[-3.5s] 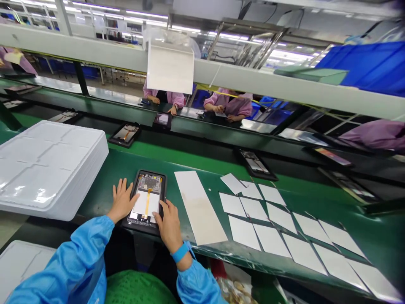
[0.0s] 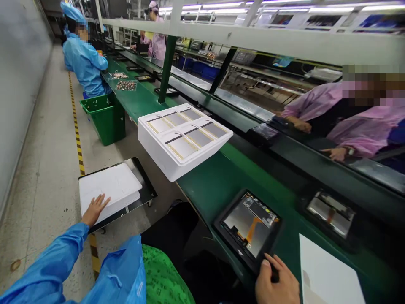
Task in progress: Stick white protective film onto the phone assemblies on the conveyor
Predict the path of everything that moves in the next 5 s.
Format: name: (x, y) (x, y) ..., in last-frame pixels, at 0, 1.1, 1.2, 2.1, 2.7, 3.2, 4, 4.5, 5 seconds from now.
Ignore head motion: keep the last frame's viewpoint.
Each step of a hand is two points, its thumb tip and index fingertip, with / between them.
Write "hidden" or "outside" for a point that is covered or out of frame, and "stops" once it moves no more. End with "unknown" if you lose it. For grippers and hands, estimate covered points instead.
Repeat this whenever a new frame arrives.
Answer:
empty white plastic tray: (109, 189) (121, 194) stops
flat white battery with wire lead: (182, 147) (182, 147) (182, 147) (244, 255) outside outside outside outside (252, 274)
left hand: (97, 209)/(109, 200) (129, 166)/(128, 160) (155, 148)/(152, 145) (256, 246)/(248, 239) outside/(303, 295) (299, 295)/(294, 282) outside outside (248, 253)/(241, 239)
right hand: (266, 263)/(264, 256) (277, 266)/(276, 261) (280, 270)/(277, 264) outside/(273, 294) outside outside outside outside (277, 287)/(277, 266)

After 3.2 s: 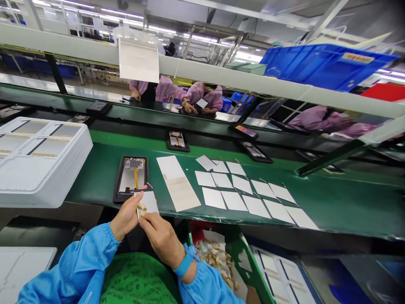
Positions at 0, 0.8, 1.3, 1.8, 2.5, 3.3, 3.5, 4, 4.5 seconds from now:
flat white battery with wire lead: (147, 205) (157, 223) (161, 210) (129, 207) (115, 186) (101, 190) stops
left hand: (145, 192)/(148, 186) (147, 198)/(167, 206) (156, 198)/(159, 191) (122, 198)/(122, 192) (112, 177)/(111, 177) (99, 179)/(97, 177) (96, 182)/(92, 178) (148, 185)/(154, 180) (163, 192)/(170, 185)
right hand: (143, 225)/(135, 221) (221, 251)/(220, 253) (164, 226)/(165, 208) (140, 198)/(141, 186) (137, 189)/(136, 180) (170, 177)/(167, 174) stops

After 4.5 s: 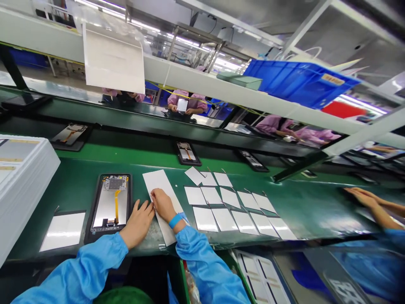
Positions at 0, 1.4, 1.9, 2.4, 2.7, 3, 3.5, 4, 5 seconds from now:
left hand: (149, 220)/(157, 210) (102, 200)/(111, 190) (105, 197)/(112, 189) (107, 198)/(114, 187) (85, 200)/(87, 190) (59, 230)/(43, 231) (61, 255)/(66, 229) (38, 257)/(46, 234) (43, 243)/(58, 228)
right hand: (155, 197)/(152, 197) (115, 186)/(115, 182) (119, 181)/(119, 177) (133, 221)/(128, 219) (120, 228)/(117, 217) (120, 217)/(116, 219) (102, 232)/(97, 223) (68, 238)/(61, 229) (118, 218)/(118, 220)

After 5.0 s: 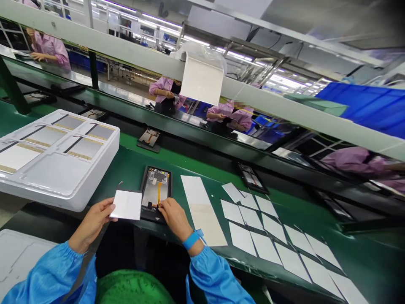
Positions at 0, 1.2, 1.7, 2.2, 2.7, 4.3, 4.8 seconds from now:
open black tablet assembly: (149, 139) (149, 139) (149, 139) (149, 139) (149, 139) (174, 148) (181, 148)
flat white battery with wire lead: (127, 204) (159, 194) (159, 194) (158, 194) (158, 194) (216, 161) (216, 161)
left hand: (117, 204)/(120, 198) (155, 193)/(152, 186) (154, 194)/(152, 187) (150, 194)/(151, 189) (148, 192)/(149, 193) (181, 147)/(173, 141) (187, 148)/(180, 148)
right hand: (162, 207)/(162, 208) (184, 196)/(181, 193) (172, 202)/(166, 198) (167, 204)/(162, 200) (167, 204)/(162, 201) unknown

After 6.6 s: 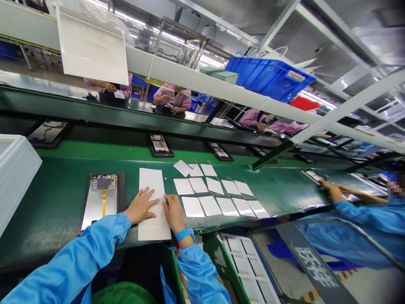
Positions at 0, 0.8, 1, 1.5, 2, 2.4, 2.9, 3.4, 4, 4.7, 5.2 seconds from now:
flat white battery with wire lead: (183, 168) (183, 168) (183, 168) (183, 168) (183, 168) (183, 168) (183, 168) (183, 168) (183, 165) (189, 166) (156, 193)
left hand: (155, 216)/(160, 200) (140, 223)/(147, 208) (96, 214)/(106, 206) (88, 203)/(97, 194) (93, 199)/(100, 191) (96, 197)/(101, 191) (91, 202)/(100, 190) (95, 197)/(96, 188) (89, 213)/(96, 204) (143, 192)/(149, 188) (146, 202)/(144, 193)
right hand: (168, 202)/(164, 198) (133, 185)/(133, 187) (108, 185)/(108, 187) (104, 185)/(103, 187) (104, 185)/(102, 187) (108, 182)/(107, 178) (155, 232)/(151, 226) (186, 211)/(189, 208) (181, 170)/(183, 167) (193, 170)/(192, 168) (158, 203)/(153, 196)

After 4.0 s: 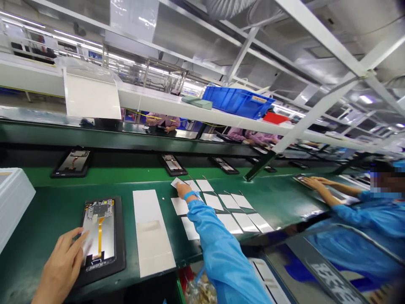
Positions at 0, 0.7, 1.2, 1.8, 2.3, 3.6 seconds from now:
flat white battery with wire lead: (178, 183) (184, 184) (152, 217) (51, 260) (91, 236) (93, 236)
left hand: (82, 248)/(90, 235) (139, 217)/(145, 212) (142, 228)/(140, 218) (34, 261)/(37, 246) (84, 233)/(84, 223) (86, 233)/(87, 222)
right hand: (176, 190)/(178, 185) (188, 188)/(187, 186) (154, 228)/(149, 220) (98, 223)/(98, 211) (114, 207)/(115, 206) (108, 238)/(101, 232)

